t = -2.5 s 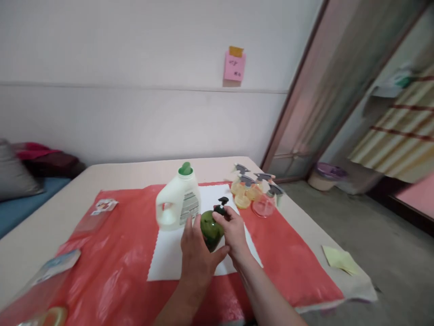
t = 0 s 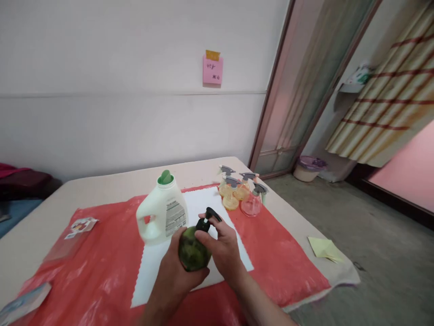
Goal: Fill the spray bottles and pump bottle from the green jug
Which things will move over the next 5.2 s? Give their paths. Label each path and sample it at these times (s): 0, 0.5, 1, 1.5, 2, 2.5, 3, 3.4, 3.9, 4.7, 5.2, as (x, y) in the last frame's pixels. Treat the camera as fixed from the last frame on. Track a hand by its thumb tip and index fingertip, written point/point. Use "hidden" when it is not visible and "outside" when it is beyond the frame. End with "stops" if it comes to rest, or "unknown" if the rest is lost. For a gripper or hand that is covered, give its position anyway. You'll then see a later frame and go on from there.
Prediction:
dark green pump bottle: (194, 249) (202, 288) (175, 241) (173, 236) (143, 213) (132, 190) (141, 183) (141, 181) (142, 177) (142, 174) (141, 170)
black pump head with tube: (207, 220) (243, 199) (209, 209) stops
left hand: (202, 267)/(186, 230) outside/(210, 261) (185, 258)/(172, 220) (182, 248)/(164, 219) (154, 222)/(134, 201) (136, 203)/(126, 183) (142, 195)/(136, 176) (136, 192)/(137, 173) (129, 189)/(137, 168) (125, 181)/(139, 163) (124, 176)/(138, 159)
right hand: (197, 232)/(199, 216) (243, 198)/(238, 198) (196, 222)/(190, 226) (190, 229)/(170, 233) (194, 221)/(184, 228) (206, 215)/(205, 218) (209, 213)/(209, 214) (212, 212)/(211, 213) (213, 211)/(212, 212) stops

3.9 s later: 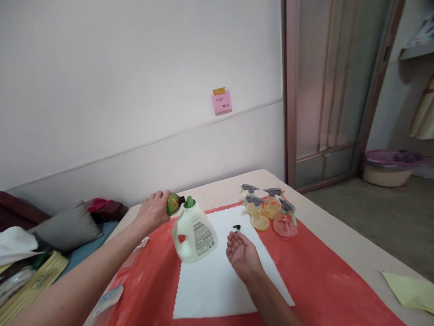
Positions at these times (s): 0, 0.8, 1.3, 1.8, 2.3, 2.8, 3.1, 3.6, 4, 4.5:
dark green pump bottle: (173, 203) (173, 200) (172, 198) (171, 195) (171, 194) (171, 194) (173, 194) (175, 193) (177, 192) (179, 186)
left hand: (165, 213)/(170, 196) (163, 207)/(170, 192) (162, 204)/(170, 189) (161, 201)/(169, 186) (160, 199)/(169, 184) (159, 197)/(170, 184) (160, 196)/(172, 185) (162, 194)/(177, 185) (170, 191)/(184, 186) (179, 189)/(190, 186)

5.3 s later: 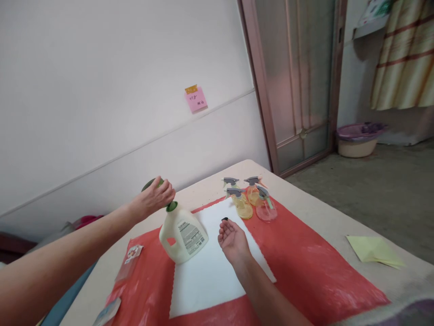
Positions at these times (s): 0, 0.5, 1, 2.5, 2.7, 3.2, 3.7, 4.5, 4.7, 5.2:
dark green pump bottle: (157, 190) (156, 200) (158, 244) (206, 261) (204, 260) (201, 258) (199, 263) (202, 260) stops
black pump head with tube: (224, 219) (224, 219) (224, 219) (223, 217) (222, 218) (199, 238) stops
left hand: (164, 195)/(172, 192) (153, 204)/(167, 196) (169, 240)/(150, 236) (209, 279)/(198, 250) (208, 277)/(196, 249) (204, 277)/(191, 247) (204, 282)/(195, 251) (206, 277)/(192, 248) stops
right hand: (227, 221)/(227, 221) (231, 221)/(230, 221) (236, 218)/(237, 219) (213, 221)/(229, 219) (213, 224)/(227, 221) (196, 242)/(201, 234) (197, 246)/(199, 238) (194, 244)/(202, 230) (192, 247)/(194, 238) (193, 247)/(197, 237)

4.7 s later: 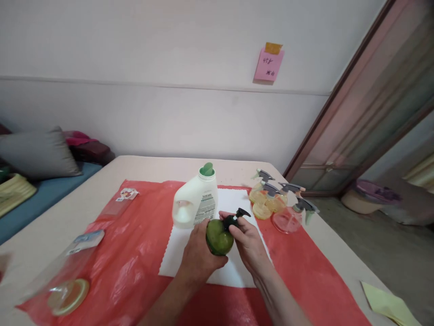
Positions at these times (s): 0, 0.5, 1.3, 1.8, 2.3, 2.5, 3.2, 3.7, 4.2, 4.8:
dark green pump bottle: (219, 236) (218, 238) (219, 235) (153, 193) (165, 197) (193, 206) (235, 233) (278, 229) (298, 231) (298, 231)
black pump head with tube: (235, 218) (233, 220) (231, 214) (132, 172) (132, 180) (156, 192) (226, 213) (279, 213) (290, 215) (290, 215)
left hand: (221, 257)/(208, 221) (223, 260)/(211, 222) (226, 258)/(208, 216) (164, 192)/(138, 188) (175, 198)/(142, 189) (198, 214)/(168, 198) (233, 243)/(215, 220) (231, 245)/(224, 232) (230, 244)/(229, 246) (227, 240)/(222, 241)
right hand: (228, 225)/(224, 214) (227, 225)/(226, 214) (230, 226)/(227, 212) (246, 211)/(237, 210) (256, 208)/(250, 213) (260, 207)/(255, 214) (231, 228)/(230, 212) (277, 219)/(276, 211) (266, 217)/(270, 205) (252, 232)/(243, 232)

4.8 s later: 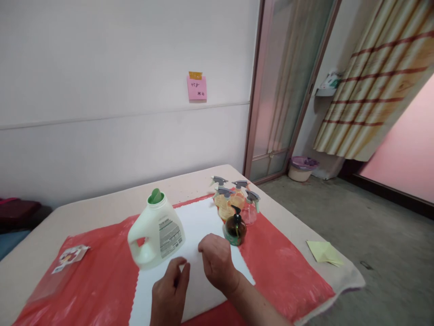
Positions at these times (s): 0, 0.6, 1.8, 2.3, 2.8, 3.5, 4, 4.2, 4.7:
pale green detergent jug: (157, 232) (157, 232) (158, 228) (178, 236) stops
dark green pump bottle: (235, 230) (235, 230) (235, 230) (232, 232) (187, 280) (149, 244) (135, 231) stops
black pump head with tube: (237, 214) (237, 214) (237, 214) (236, 214) (191, 251) (145, 227) (125, 217) stops
pink spray bottle: (249, 210) (249, 210) (249, 210) (249, 210) (249, 210) (249, 210) (249, 210) (249, 210) (248, 235)
left hand: (187, 265)/(185, 268) (184, 258)/(158, 239) (144, 238)/(138, 229) (158, 250)/(143, 233) (199, 299)/(188, 253) unknown
right hand: (205, 247)/(198, 250) (205, 240)/(204, 211) (256, 210)/(259, 203) (233, 219)/(235, 216) (184, 278)/(185, 259) (214, 220)/(212, 220) (258, 203)/(269, 196) (253, 202)/(263, 195) (245, 203)/(246, 201)

